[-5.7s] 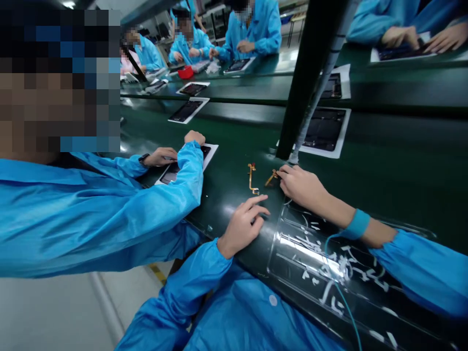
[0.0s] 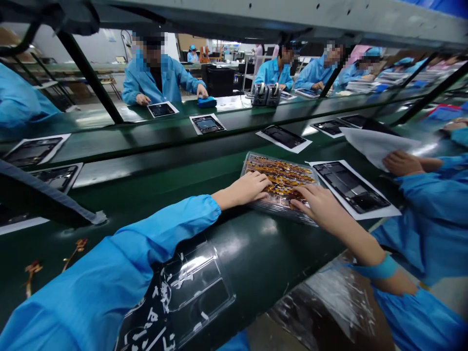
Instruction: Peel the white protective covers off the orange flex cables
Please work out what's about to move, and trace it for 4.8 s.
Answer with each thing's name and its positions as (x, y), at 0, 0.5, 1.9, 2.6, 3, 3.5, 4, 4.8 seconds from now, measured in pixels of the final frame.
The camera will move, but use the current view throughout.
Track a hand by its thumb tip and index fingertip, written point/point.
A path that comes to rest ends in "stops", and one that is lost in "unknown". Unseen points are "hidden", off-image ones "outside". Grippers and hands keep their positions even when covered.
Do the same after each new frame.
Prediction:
bunch of white-covered flex cables: (282, 191) (282, 191) (164, 216) (168, 214) (165, 215) (165, 211) (154, 219) (154, 219)
orange flex cable: hidden hidden hidden hidden hidden (161, 182) (142, 269) (141, 279)
left hand: (267, 194)/(269, 186) (268, 189)/(268, 189) (149, 216)/(153, 211) (158, 217)/(163, 215) (160, 214)/(161, 215) (156, 220)/(159, 209) (141, 272)/(141, 244) (134, 284)/(138, 277)
right hand: (294, 200)/(293, 192) (290, 196)/(294, 199) (172, 208)/(182, 206) (176, 210)/(179, 211) (164, 211)/(168, 207) (160, 193)/(166, 191) (145, 279)/(147, 259) (147, 286)/(150, 282)

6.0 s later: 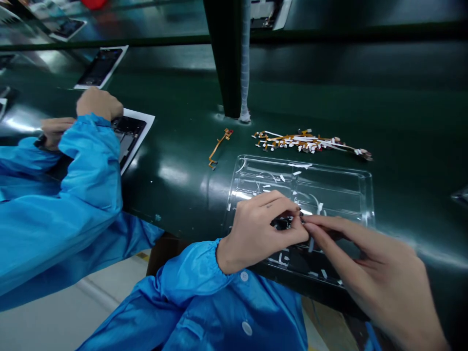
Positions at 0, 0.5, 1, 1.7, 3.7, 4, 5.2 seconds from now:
orange flex cable: (301, 217) (299, 218) (304, 216) (316, 221) (339, 219) (335, 212) (322, 205)
left hand: (294, 216)/(297, 218) (297, 215)/(296, 204) (295, 218)/(297, 208) (283, 209)/(290, 200) (334, 226)/(332, 222) (334, 220)/(331, 214) (320, 207)/(326, 216)

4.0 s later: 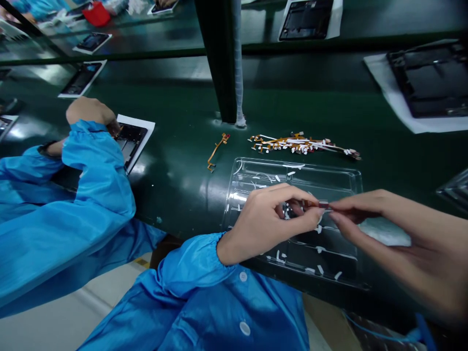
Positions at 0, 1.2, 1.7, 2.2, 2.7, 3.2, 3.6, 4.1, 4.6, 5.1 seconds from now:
orange flex cable: (324, 207) (311, 200) (309, 200) (268, 202) (168, 160) (177, 154) stops
orange flex cable: hidden hidden hidden hidden hidden hidden (272, 127) (327, 130) (308, 193) (302, 198)
left hand: (324, 214)/(322, 209) (311, 202)/(317, 211) (308, 207)/(319, 208) (265, 201)/(268, 209) (162, 175)/(162, 166) (172, 182)/(179, 179) (170, 181)/(176, 180) (217, 190)/(224, 187) (303, 193)/(309, 188) (295, 195)/(297, 196)
right hand: (335, 224)/(332, 210) (320, 219)/(325, 213) (312, 207)/(319, 205) (277, 218)/(265, 192) (182, 146)/(183, 146) (268, 137)/(273, 136) (276, 130)/(276, 131) (321, 111)/(326, 103) (313, 202)/(312, 200) (309, 206)/(304, 209)

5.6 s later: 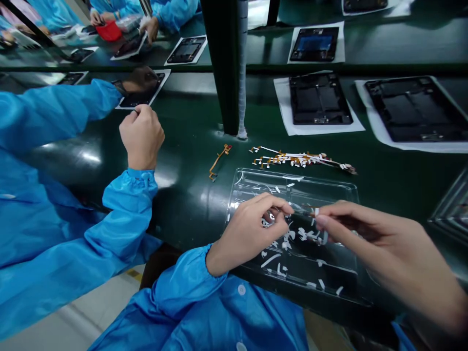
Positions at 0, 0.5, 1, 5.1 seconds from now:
orange flex cable: (307, 212) (306, 211) (306, 216) (287, 216)
left hand: (281, 218)/(291, 214) (294, 217)/(300, 206) (285, 213)/(287, 215) (279, 216)/(284, 221)
right hand: (317, 221)/(314, 221) (310, 221)/(309, 222) (320, 229)/(313, 228) (301, 230)/(290, 209)

